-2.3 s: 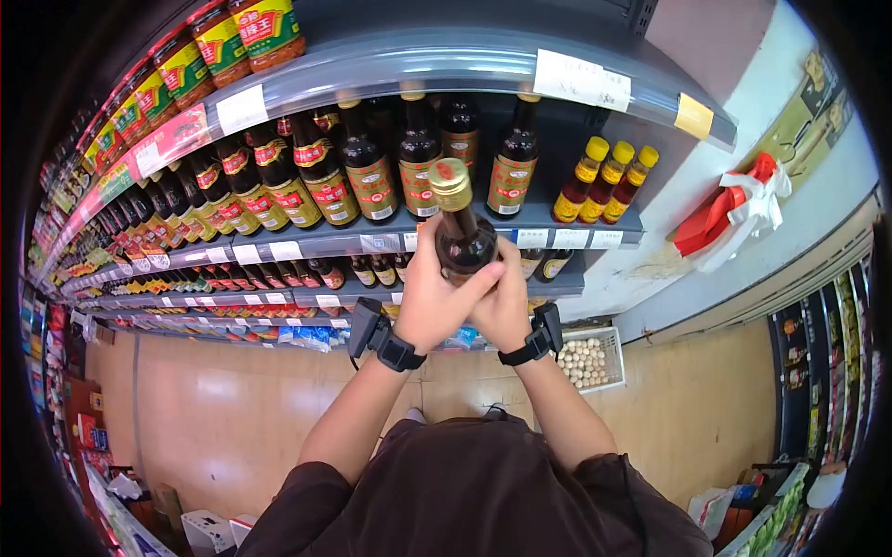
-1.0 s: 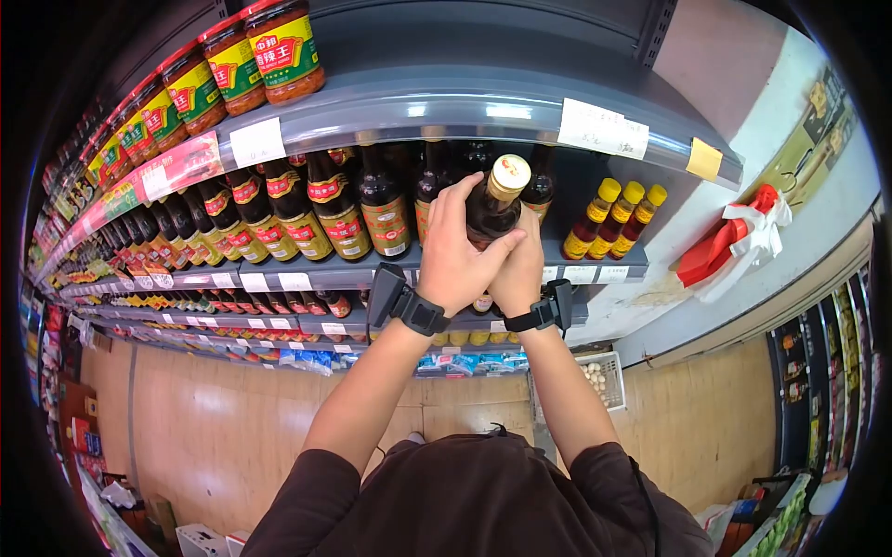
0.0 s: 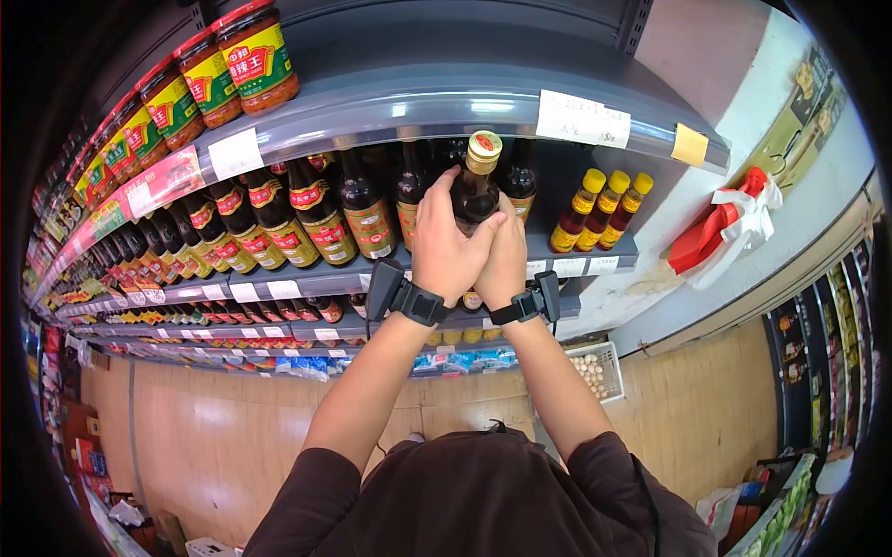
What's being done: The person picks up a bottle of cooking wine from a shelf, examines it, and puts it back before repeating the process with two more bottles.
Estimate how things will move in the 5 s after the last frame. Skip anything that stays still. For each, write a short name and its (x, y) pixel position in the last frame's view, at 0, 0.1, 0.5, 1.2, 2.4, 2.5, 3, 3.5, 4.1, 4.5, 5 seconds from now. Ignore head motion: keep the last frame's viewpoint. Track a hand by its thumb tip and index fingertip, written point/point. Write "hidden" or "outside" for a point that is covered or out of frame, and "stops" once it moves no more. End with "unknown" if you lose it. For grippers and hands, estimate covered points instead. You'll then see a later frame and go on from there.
dark cooking wine bottle with gold cap: (474, 203) (474, 203) (476, 203) (474, 201) (464, 200) (461, 202) (438, 192) stops
dark cooking wine bottle with gold cap: (411, 198) (411, 198) (411, 198) (411, 198) (411, 198) (411, 198) (411, 198) (408, 211) (400, 231) (410, 241) (378, 399)
left hand: (498, 218)/(455, 170) (498, 216)/(453, 170) (498, 218)/(454, 172) (480, 213)/(452, 167) (448, 225)/(452, 182) (439, 247)/(441, 202) (371, 417)/(375, 409) (335, 437)/(340, 430) (342, 429)/(347, 422) (345, 432)/(350, 426) (314, 417)/(341, 359)
right hand: (466, 227)/(495, 188) (468, 227)/(495, 189) (472, 225)/(501, 193) (471, 224)/(498, 198) (451, 225)/(492, 193) (446, 226)/(491, 195) (403, 195)/(433, 161) (382, 153)/(420, 150) (370, 208)/(400, 203) (374, 231)/(402, 228) (344, 381)/(365, 372)

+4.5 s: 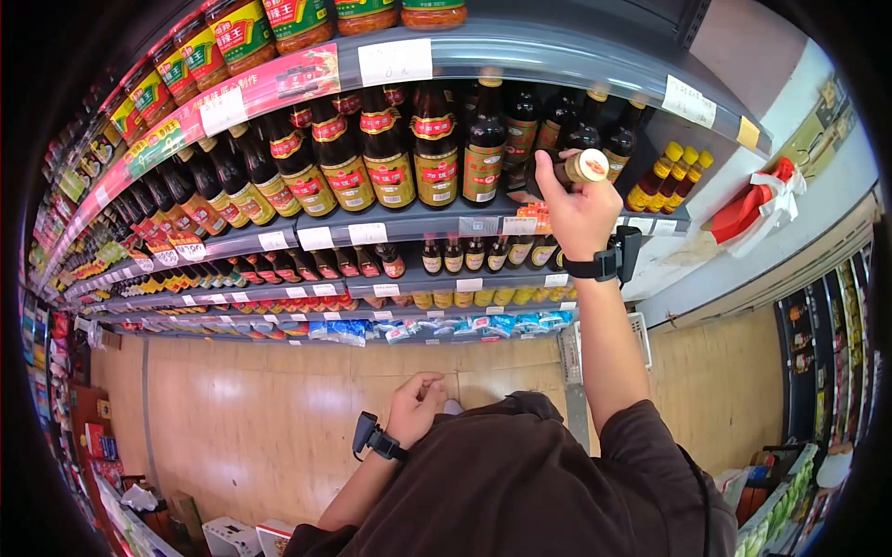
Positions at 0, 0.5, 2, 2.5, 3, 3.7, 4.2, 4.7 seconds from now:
dark cooking wine bottle with gold cap: (552, 178) (545, 320) (562, 353) (540, 346) (526, 342) (522, 343) stops
left hand: (437, 384)/(441, 377) (473, 347)/(480, 290) (547, 344)/(583, 342) (518, 334)/(553, 335) (495, 331)/(543, 334) (493, 330)/(535, 335) (488, 331)/(525, 331) (502, 334)/(519, 328)
right hand: (537, 160)/(560, 162) (558, 287)/(571, 279) (610, 353)/(587, 324) (583, 341)/(566, 314) (572, 340)/(553, 310) (568, 340)/(552, 311) (557, 338)/(541, 312) (556, 337)/(539, 313)

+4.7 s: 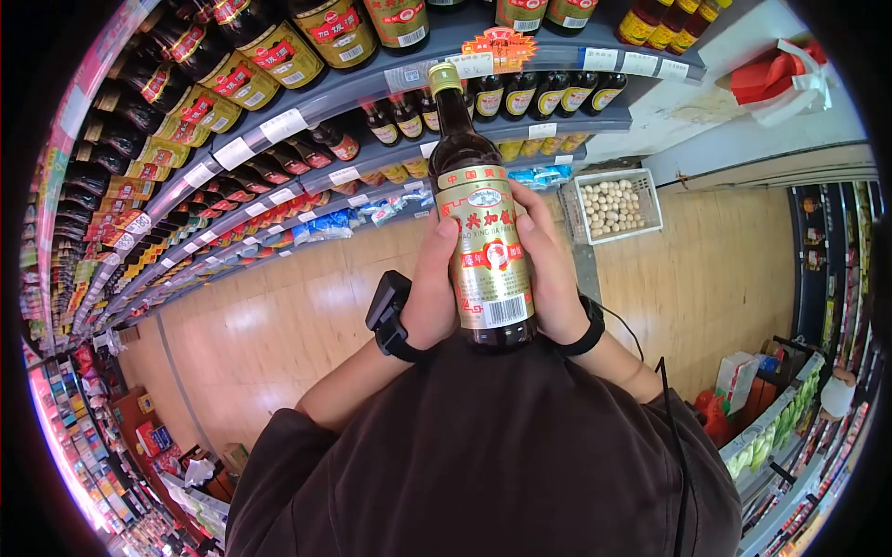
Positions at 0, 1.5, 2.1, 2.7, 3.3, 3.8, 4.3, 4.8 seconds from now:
dark cooking wine bottle with gold cap: (479, 226) (478, 221) (476, 223) (485, 228) (510, 228) (502, 233) (493, 245) (504, 266)
left hand: (445, 216)/(476, 201) (438, 202)/(504, 205) (438, 207)/(490, 206) (503, 282)/(457, 193) (519, 290)/(477, 192) (499, 278)/(480, 199) (438, 247)/(494, 226) (469, 258)/(504, 232)
right hand: (524, 213)/(501, 178) (515, 223)/(514, 171) (515, 225)/(511, 173) (514, 258)/(522, 176) (488, 259)/(526, 162) (507, 240)/(521, 162) (511, 252)/(523, 171) (513, 263)/(536, 161)

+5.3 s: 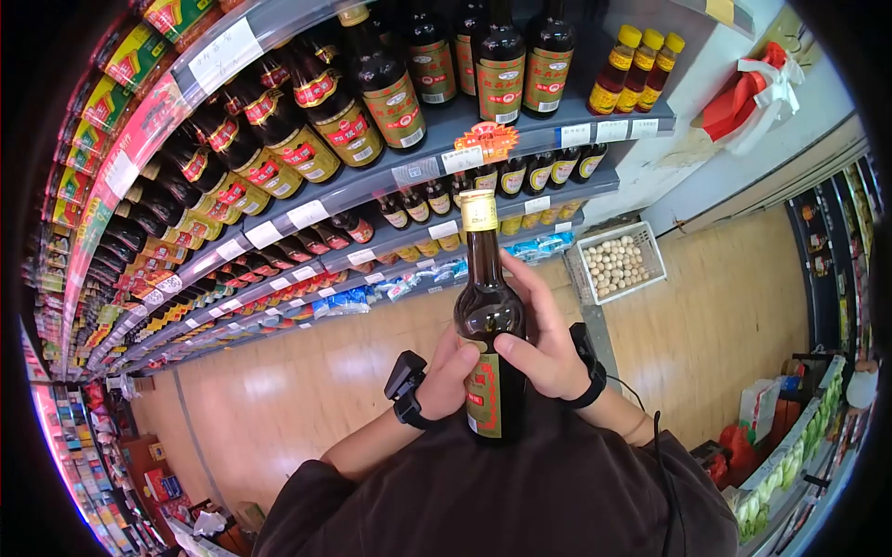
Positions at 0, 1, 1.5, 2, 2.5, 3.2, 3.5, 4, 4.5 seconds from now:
dark cooking wine bottle with gold cap: (491, 337) (471, 332) (461, 321) (475, 324) stops
left hand: (466, 348)/(497, 309) (434, 324)/(494, 321) (440, 327)/(488, 315) (438, 320)/(485, 307) (436, 318)/(478, 304) (456, 321)/(465, 287) (454, 318)/(467, 287) (450, 313)/(466, 285) (455, 310)/(464, 288)
right hand: (492, 345)/(500, 258) (548, 554)/outside (512, 411)/(517, 417) (491, 338)/(491, 271) (487, 331)/(488, 266) (482, 323)/(481, 262) unknown

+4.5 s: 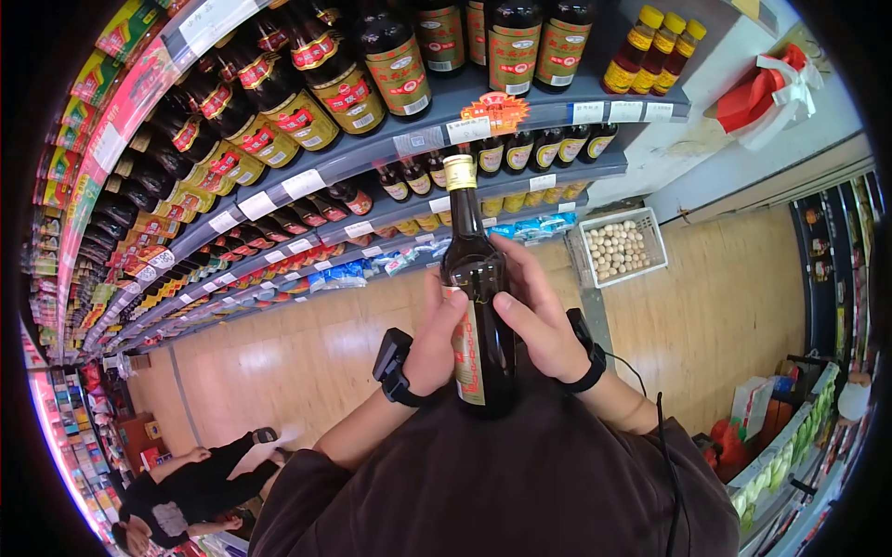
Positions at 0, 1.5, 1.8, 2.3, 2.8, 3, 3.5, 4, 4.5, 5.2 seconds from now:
dark cooking wine bottle with gold cap: (477, 301) (470, 296) (468, 294) (460, 290) (456, 294) (473, 310) (504, 291) (492, 283) (487, 288) (405, 272)
left hand: (456, 287)/(466, 265) (455, 286)/(470, 258) (448, 284)/(472, 258) (442, 272)/(474, 261) (420, 251)/(473, 254) (428, 256)/(482, 257) (476, 317)/(439, 265) (500, 320)/(472, 255) (496, 325)/(463, 261) (413, 293)/(414, 234)
right hand: (494, 302)/(494, 236) (509, 294)/(504, 237) (505, 295)/(502, 237) (514, 307)/(496, 243) (496, 327)/(460, 291) (481, 336)/(462, 294) (477, 329)/(489, 240) (470, 330)/(486, 245) (470, 337)/(483, 244) (516, 325)/(491, 274)

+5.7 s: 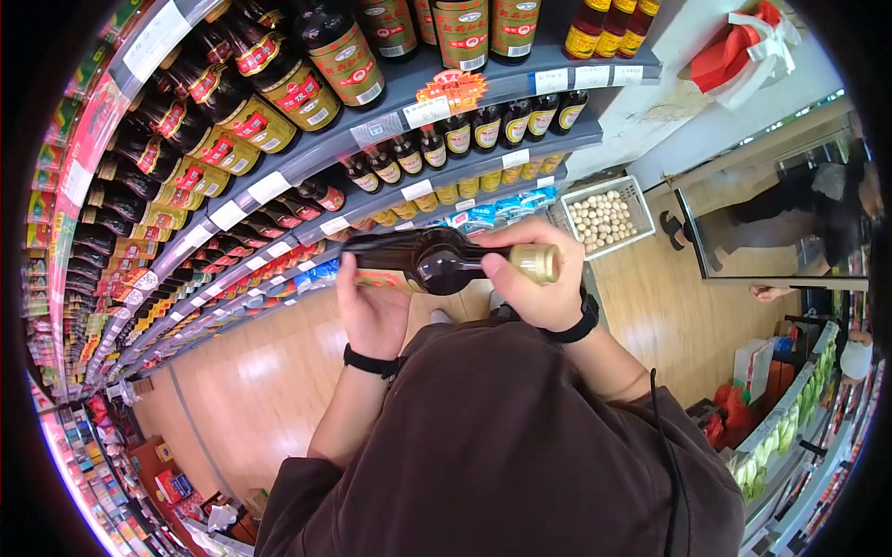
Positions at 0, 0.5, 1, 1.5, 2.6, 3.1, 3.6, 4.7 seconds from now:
dark cooking wine bottle with gold cap: (435, 260) (451, 288) (437, 265) (413, 171) (392, 26) (393, 24) (395, 24) outside
left hand: (342, 253)/(373, 226) (427, 307)/(426, 258) (481, 315)/(458, 253) (475, 204)/(393, 142) (389, 376)/(388, 379) stops
right hand: (484, 262)/(489, 241) (430, 298)/(453, 285) (434, 298)/(443, 255) (433, 219)/(465, 140) (377, 65)/(411, 22) (376, 66)/(420, 27) (378, 62)/(426, 22) (278, 9)/outside

